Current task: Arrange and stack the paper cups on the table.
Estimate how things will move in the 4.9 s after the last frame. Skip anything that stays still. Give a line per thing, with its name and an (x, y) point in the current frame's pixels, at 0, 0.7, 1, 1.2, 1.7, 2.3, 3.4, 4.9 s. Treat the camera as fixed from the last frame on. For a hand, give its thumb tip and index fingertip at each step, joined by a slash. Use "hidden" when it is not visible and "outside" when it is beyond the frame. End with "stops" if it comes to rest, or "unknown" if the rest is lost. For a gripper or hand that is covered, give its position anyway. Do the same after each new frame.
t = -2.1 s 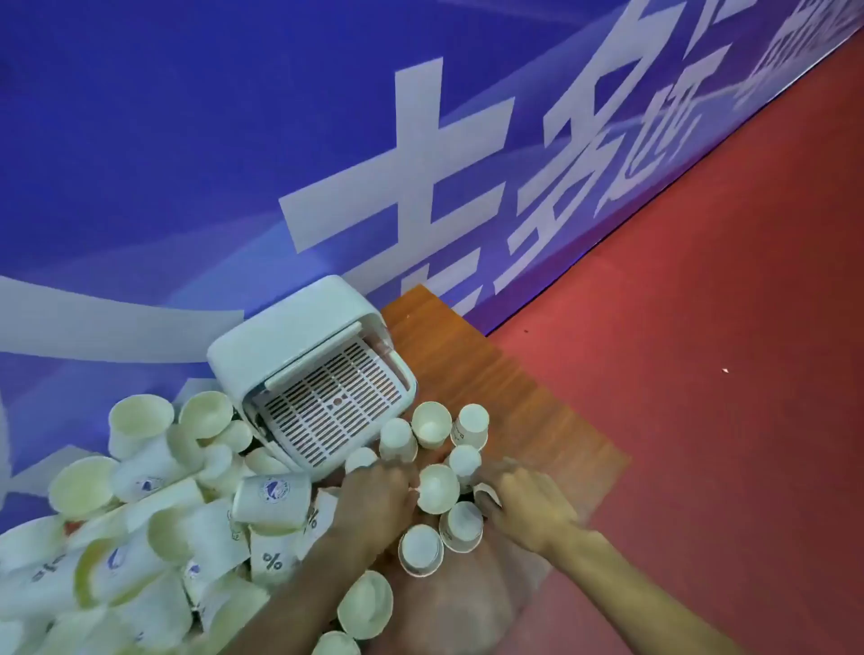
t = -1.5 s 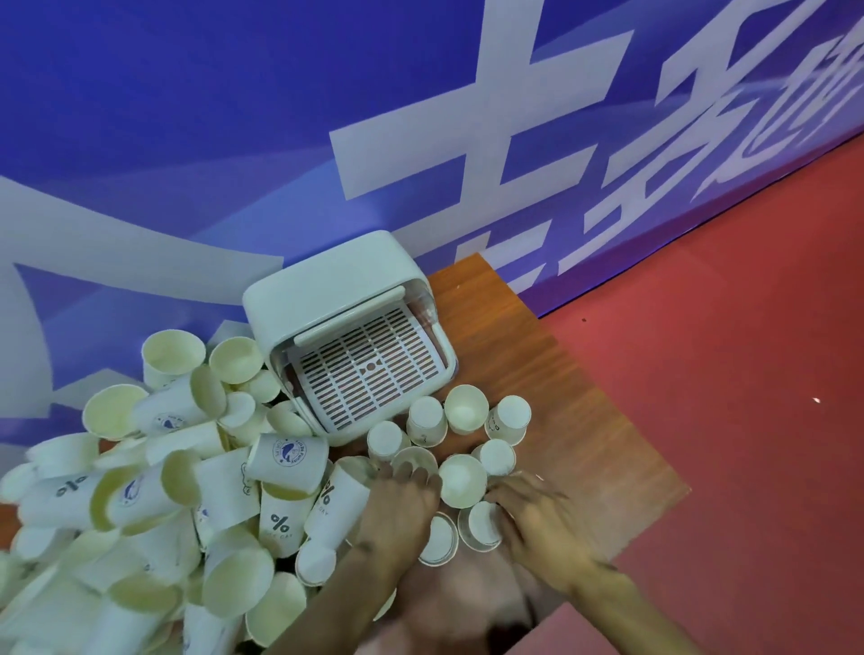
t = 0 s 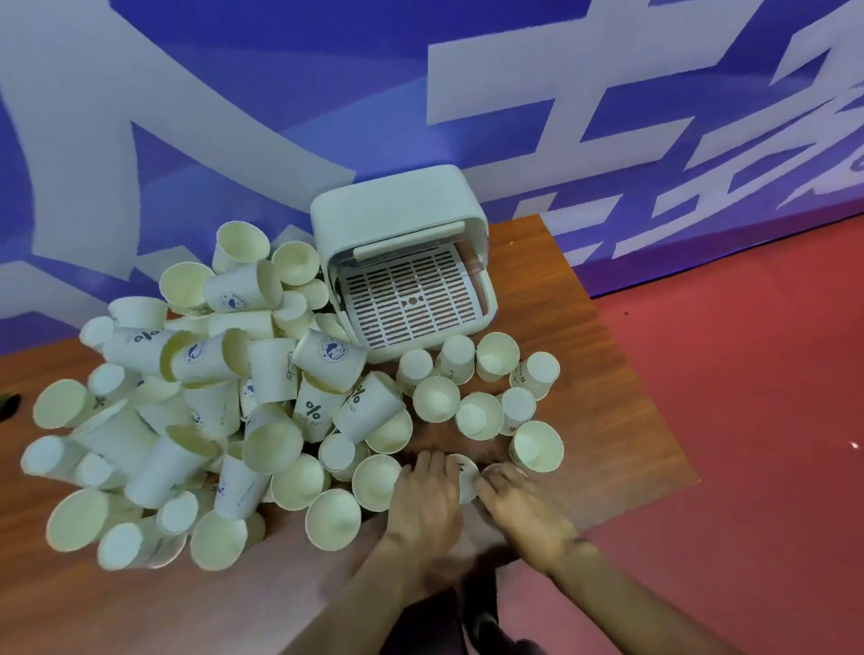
white paper cup: (460, 478) (469, 529) (453, 536) (446, 515) (447, 523) (441, 514) (450, 495) hidden
white paper cup with black print: (491, 477) (480, 499) (471, 491) (475, 493) (486, 477) (483, 513) (502, 489) hidden
white paper cup: (378, 482) (378, 482) (378, 482) (378, 482) (378, 482) (378, 482) (384, 489) (452, 493)
white paper cup: (537, 447) (537, 447) (537, 447) (537, 447) (537, 447) (537, 447) (538, 448) (505, 486)
left hand: (452, 523)/(443, 488) (474, 538)/(445, 488) (458, 536)/(420, 497) (461, 537)/(425, 508) (451, 553)/(428, 498) (445, 602)/(446, 582) (394, 557)/(393, 543) (464, 537)/(459, 530)
right hand: (514, 522)/(486, 491) (531, 546)/(505, 508) (484, 529)/(495, 493) (471, 513)/(488, 470) (469, 503)/(460, 460) (480, 504)/(486, 494) (562, 490)/(552, 481) (506, 521)/(497, 514)

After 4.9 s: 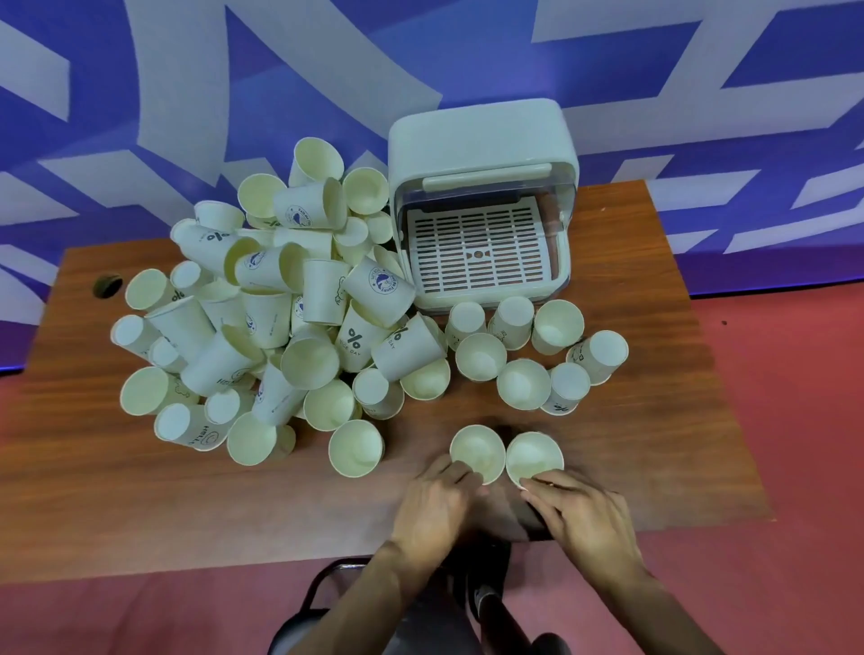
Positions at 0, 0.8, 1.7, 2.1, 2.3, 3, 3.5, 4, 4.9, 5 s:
white paper cup: (355, 448) (360, 452) (470, 435) (473, 457) stops
white paper cup: (524, 384) (521, 382) (564, 434) (553, 468) (537, 464) (524, 434) stops
paper cup with blue logo: (379, 290) (379, 290) (379, 290) (379, 290) (379, 290) (379, 290) hidden hidden (454, 295) (472, 324)
paper cup with percent sign: (409, 347) (409, 347) (409, 347) (409, 347) (409, 347) (409, 347) (408, 349) (411, 338) (502, 349) (525, 363)
left hand: (479, 500)/(476, 492) (380, 483)/(371, 486) (468, 472)/(467, 486) (455, 518)/(466, 510) (464, 523)/(458, 515) (441, 402)/(433, 399) (401, 288)/(436, 288) (401, 284)/(425, 285) (404, 326)/(411, 324) (446, 354)/(434, 354)
right hand: (527, 495)/(520, 487) (505, 413)/(511, 402) (581, 477)/(576, 472) (565, 508)/(560, 511) (543, 508)/(539, 495) (504, 423)/(494, 403) (426, 353)/(431, 339) (429, 343)/(429, 333) (515, 371)/(514, 360) (535, 385)/(533, 376)

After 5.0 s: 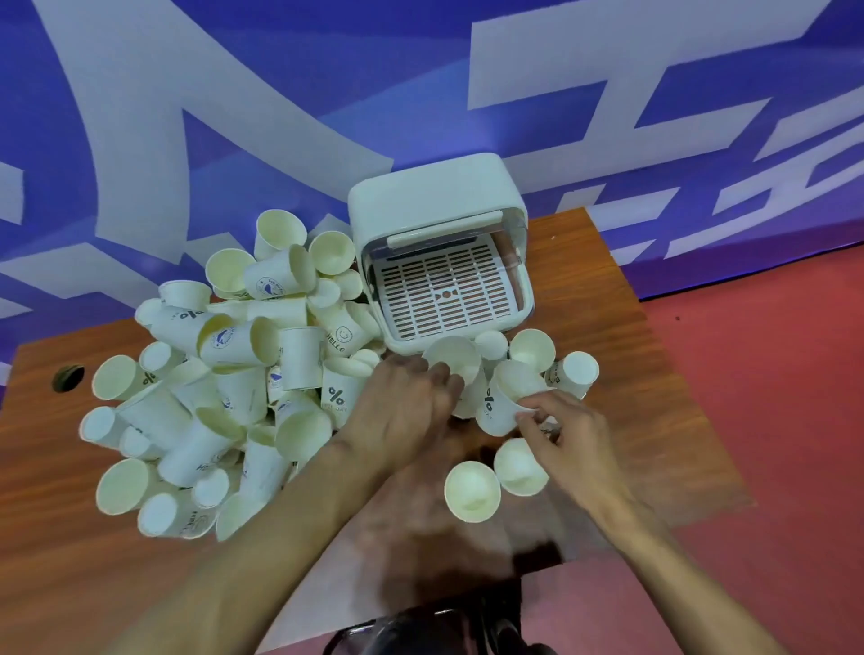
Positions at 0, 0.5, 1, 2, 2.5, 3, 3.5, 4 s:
paper cup with blue logo: (455, 370) (478, 465) (474, 485) stops
paper cup with percent sign: (509, 397) (548, 452) (537, 475) (526, 459) (524, 451) stops
white paper cup: (302, 428) (302, 428) (302, 428) (302, 428) (302, 428) (307, 416) (329, 397) (465, 410)
paper cup with percent sign: (342, 389) (342, 389) (342, 389) (342, 389) (342, 389) (341, 388) (383, 367) (524, 391)
left hand: (436, 404)/(425, 407) (463, 538)/(470, 533) (464, 580)/(474, 559) (470, 553)/(475, 532) (321, 500)/(325, 486) (253, 496)/(279, 478) (325, 425)/(319, 433) (466, 435)/(457, 450)
right hand: (523, 419)/(519, 410) (564, 487)/(557, 483) (550, 515)/(545, 508) (522, 496)/(519, 487) (387, 420)/(378, 403) (351, 389)/(347, 376) (394, 383)/(396, 380) (532, 420)/(524, 413)

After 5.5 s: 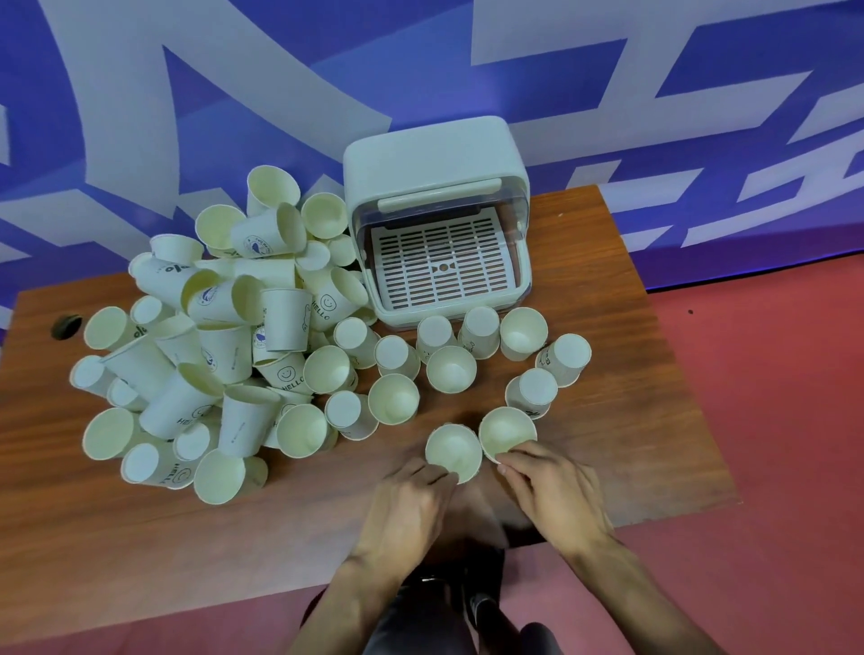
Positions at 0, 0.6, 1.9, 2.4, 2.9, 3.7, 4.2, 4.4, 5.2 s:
white paper cup: (454, 452) (444, 435) (444, 435) (444, 435) (444, 435) hidden hidden hidden hidden
paper cup with percent sign: (506, 434) (491, 416) (491, 416) (491, 416) (491, 416) hidden hidden hidden hidden
paper cup with blue logo: (225, 301) (225, 301) hidden (246, 273) (344, 295) (443, 423) (441, 432) (442, 429) (449, 438)
paper cup with blue logo: (267, 232) (267, 232) (256, 234) (258, 221) (426, 301) (506, 420) (505, 419) stops
left hand: (438, 508)/(442, 508) (422, 469)/(426, 455) (195, 316)/(219, 314) (176, 296)/(184, 291) (288, 338)/(293, 333) (429, 474)/(430, 474) (431, 478)/(436, 474) (435, 467)/(433, 468) (441, 485)/(431, 481)
right hand: (504, 470)/(498, 463) (483, 456)/(482, 444) (264, 238)/(276, 237) (268, 225)/(271, 225) (438, 331)/(437, 320) (515, 460)/(513, 457) (505, 459)/(504, 455) (500, 456)/(498, 453) (496, 451)/(493, 447)

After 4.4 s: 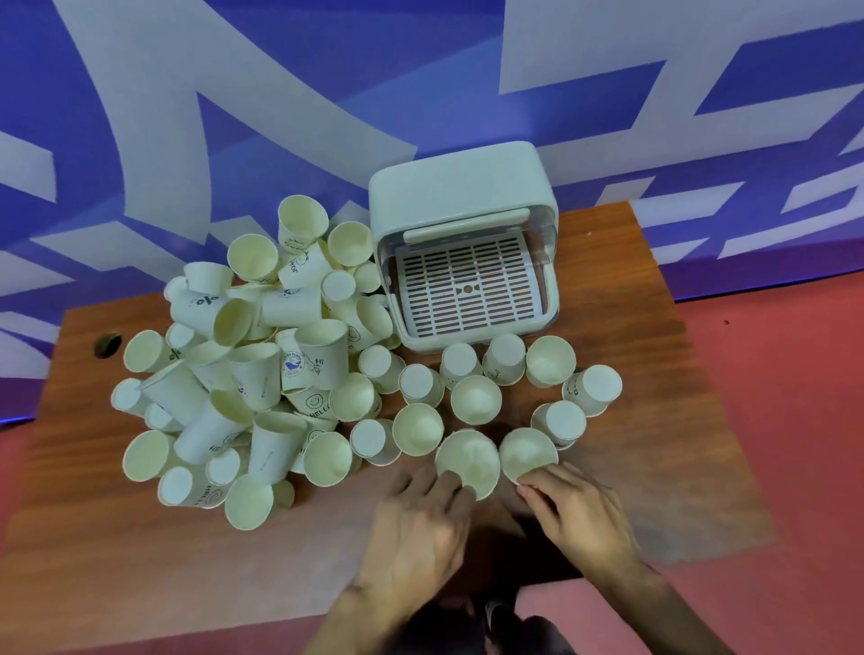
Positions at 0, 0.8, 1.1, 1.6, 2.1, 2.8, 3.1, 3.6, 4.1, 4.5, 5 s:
white printed paper cup: (257, 374) (257, 374) (257, 374) (257, 374) (269, 370) (296, 347) (414, 406) (471, 460) (477, 464) (483, 470) (483, 470)
white printed paper cup: (323, 352) (323, 352) (323, 352) (323, 352) (322, 354) (371, 355) (500, 399) (546, 459) (525, 454) stops
left hand: (460, 510)/(459, 510) (465, 520)/(455, 517) (465, 493)/(461, 475) (295, 378)/(299, 361) (243, 382)/(250, 347) (275, 375)/(268, 382) (391, 448)/(388, 449) (448, 510)/(448, 516) (437, 523)/(450, 517) (459, 522)/(460, 500) (232, 351)/(236, 350)
right hand: (526, 494)/(524, 490) (522, 489)/(519, 484) (512, 479)/(513, 471) (358, 375)/(353, 357) (313, 359)/(311, 339) (369, 378)/(369, 364) (500, 434)/(497, 424) (544, 506)/(536, 495) (518, 496)/(510, 483) (511, 489)/(506, 470) (301, 334)/(302, 330)

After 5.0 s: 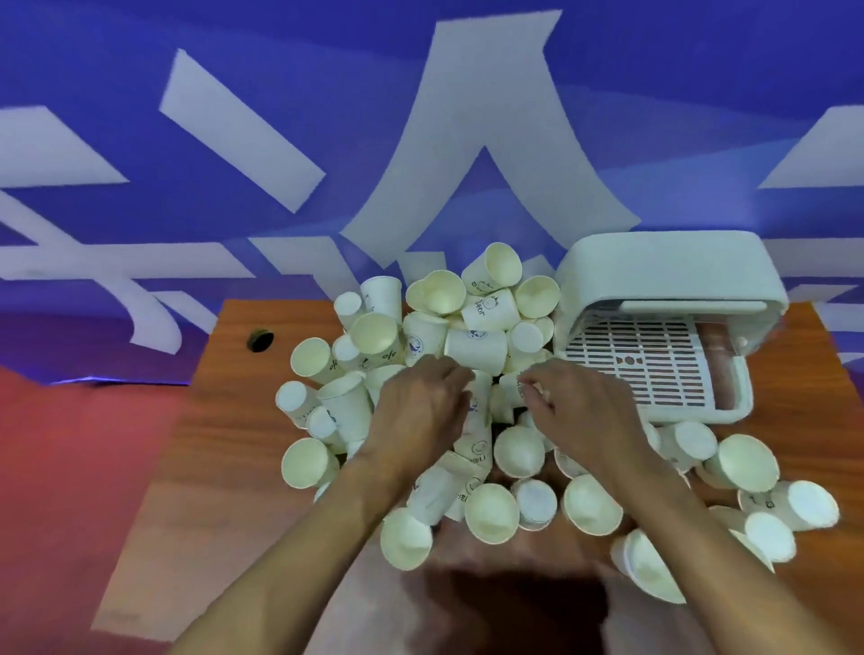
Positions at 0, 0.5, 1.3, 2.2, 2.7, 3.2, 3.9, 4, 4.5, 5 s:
paper cup with percent sign: (377, 339) (374, 325) (395, 315) (700, 559) (688, 562) (653, 563) (657, 569) (657, 569) (657, 569) hidden
white paper cup: (441, 293) (440, 290) (453, 273) (821, 578) (779, 575) (754, 565) (816, 541) hidden hidden hidden
left hand: (459, 390)/(458, 388) (394, 345)/(375, 340) (395, 338)/(385, 349) (712, 626)/(703, 631) (699, 629)/(698, 643) (635, 650)/(648, 639) (641, 482)/(633, 483) (587, 418)/(582, 419) (459, 299)/(484, 281) (442, 292)/(450, 291)
right hand: (529, 387)/(522, 382) (439, 302)/(443, 290) (455, 282)/(460, 284) (816, 639)/(827, 631) (771, 623)/(771, 613) (733, 600)/(733, 597) (704, 516)/(694, 503) (651, 440)/(643, 431) (525, 307)/(528, 297) (495, 297)/(499, 287)

